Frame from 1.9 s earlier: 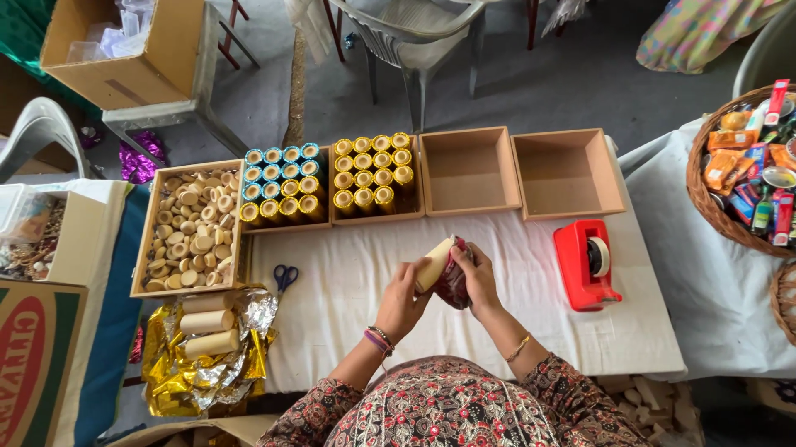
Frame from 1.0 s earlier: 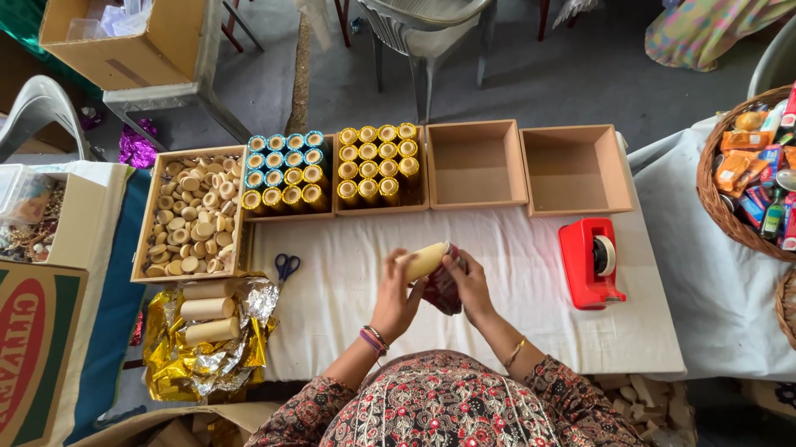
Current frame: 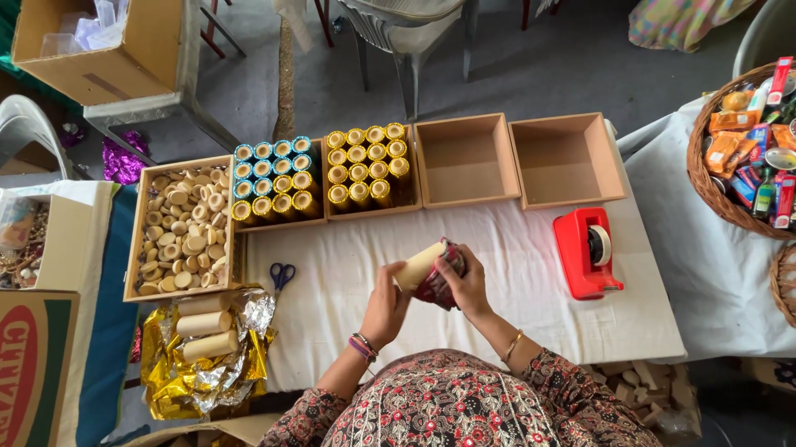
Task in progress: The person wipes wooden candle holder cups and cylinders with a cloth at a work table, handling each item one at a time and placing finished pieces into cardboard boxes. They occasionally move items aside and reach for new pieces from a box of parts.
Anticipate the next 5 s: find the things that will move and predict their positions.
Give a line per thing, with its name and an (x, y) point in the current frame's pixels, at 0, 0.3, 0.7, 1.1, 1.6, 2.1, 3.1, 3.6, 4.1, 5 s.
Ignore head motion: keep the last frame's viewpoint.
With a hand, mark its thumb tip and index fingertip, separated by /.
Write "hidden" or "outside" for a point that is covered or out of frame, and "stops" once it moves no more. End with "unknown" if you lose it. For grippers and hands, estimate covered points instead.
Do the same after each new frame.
maroon patterned cloth: (439, 281) (436, 278) (437, 277) (436, 273) (433, 269) (442, 268) (435, 271) (433, 265) (432, 274) (441, 257)
left hand: (411, 283)/(402, 266) (382, 271)/(394, 275) (390, 272)/(405, 285) (386, 269)/(403, 287) (386, 261)/(402, 278) (391, 261)/(406, 277) (387, 268)/(404, 282) (385, 264)/(398, 265) (402, 267)/(391, 256) (431, 284)/(418, 241)
right hand: (441, 257)/(443, 260) (418, 289)/(432, 273) (420, 286)/(435, 270) (422, 277)/(430, 267) (415, 278)/(431, 265) (425, 272)/(436, 257) (421, 276)/(433, 258) (419, 276)/(424, 257) (423, 267)/(428, 258) (433, 252)/(435, 242)

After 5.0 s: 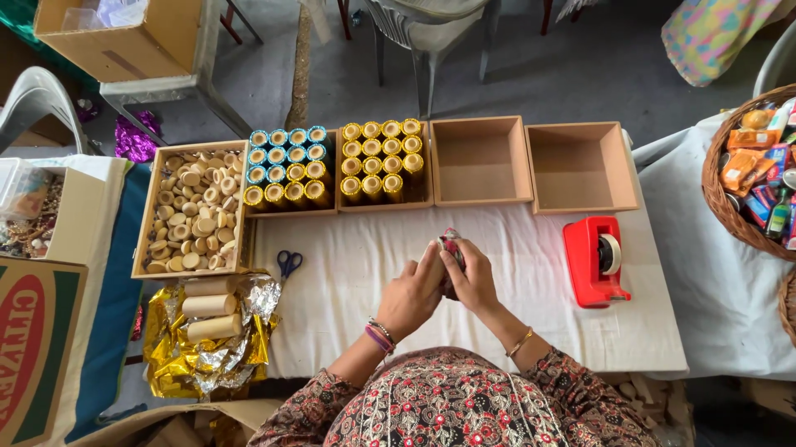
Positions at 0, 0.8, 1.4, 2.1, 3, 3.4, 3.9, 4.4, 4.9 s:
pale wooden cylinder: (437, 267) (430, 271) (425, 272) (405, 255) (429, 253) (423, 265) stops
maroon patterned cloth: (451, 258) (449, 266) (447, 266) (420, 271) (462, 260) (438, 257) (434, 265) (433, 272) (439, 272)
left hand: (440, 285)/(430, 241) (441, 291)/(423, 233) (430, 262)/(418, 241) (402, 244)/(396, 240) (430, 268)/(419, 261) (425, 270)/(417, 270) (416, 267)/(415, 264) (419, 270)/(419, 260) (420, 264)/(421, 260)
right hand: (444, 253)/(446, 244) (446, 254)/(441, 253) (453, 255)/(443, 244) (417, 283)/(416, 248) (461, 251)/(453, 246) (436, 273)/(433, 246) (435, 286)/(425, 246) (440, 299)/(422, 250) (435, 297)/(430, 241)

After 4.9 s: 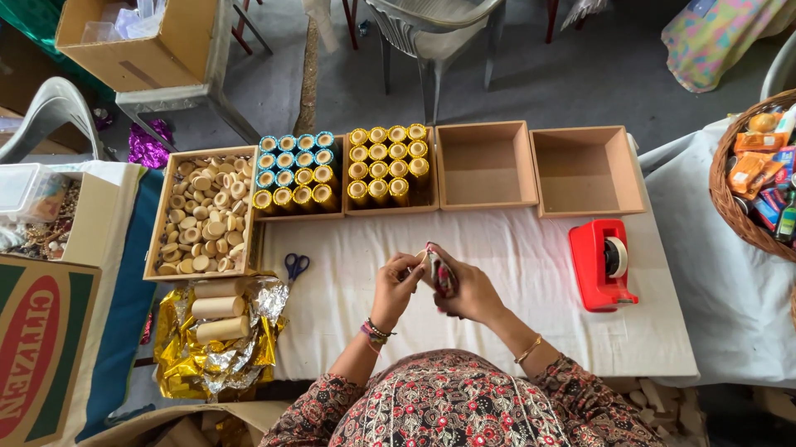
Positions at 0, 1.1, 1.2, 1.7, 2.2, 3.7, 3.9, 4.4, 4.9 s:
pale wooden cylinder: (428, 269) (435, 281) (426, 273) (422, 273) (424, 272) (408, 267) (424, 299) (431, 270) (434, 263)
maroon patterned cloth: (443, 276) (454, 295) (439, 273) (438, 277) (441, 279) (453, 279) (446, 281) (454, 276) (464, 272)
left hand: (424, 268)/(425, 264) (424, 279)/(430, 270) (425, 273)/(426, 268) (415, 270)/(415, 265) (417, 267)/(417, 264) (406, 252)/(381, 222) (427, 269)/(417, 237) (416, 277)/(420, 261) (431, 281)/(416, 257)
right hand: (439, 301)/(434, 245) (440, 318)/(427, 293) (433, 295)/(434, 244) (428, 305)/(427, 268) (431, 306)/(431, 258) (445, 272)/(439, 269) (443, 272)/(435, 261) (450, 258)/(450, 266) (462, 252)/(460, 262)

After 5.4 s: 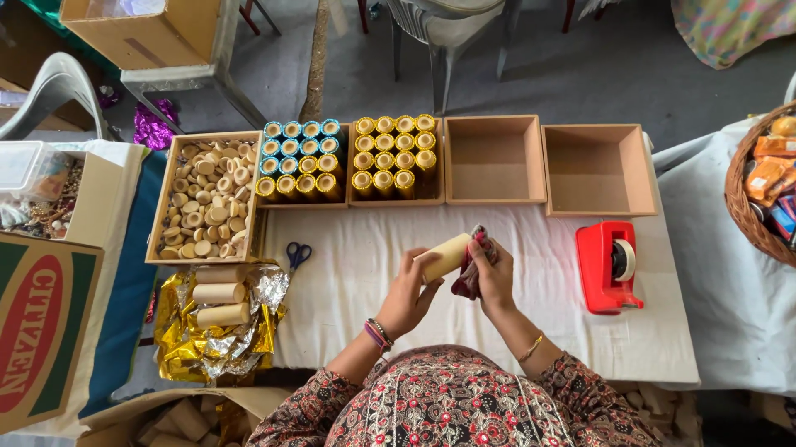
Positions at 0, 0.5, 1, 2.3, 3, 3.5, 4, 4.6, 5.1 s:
pale wooden cylinder: (444, 257) (440, 259) (442, 256) (418, 272) (436, 288) (433, 280) stops
maroon patterned cloth: (474, 262) (469, 267) (470, 267) (448, 288) (462, 309) (466, 300) (465, 299) (449, 279) (451, 281)
left hand: (442, 279)/(433, 259) (436, 277)/(428, 254) (441, 274)/(430, 249) (390, 245)/(407, 259) (414, 272)/(417, 269) (410, 260)/(415, 262) (415, 257)/(415, 261) (421, 251)/(420, 268) (412, 246)/(418, 261)
right hand: (472, 244)/(473, 259) (469, 247)/(465, 256) (468, 249)/(465, 255) (438, 301)/(443, 283) (448, 293)/(435, 273) (463, 292)/(442, 263) (462, 290)/(441, 262) (457, 294)/(439, 277) (454, 295)/(438, 274)

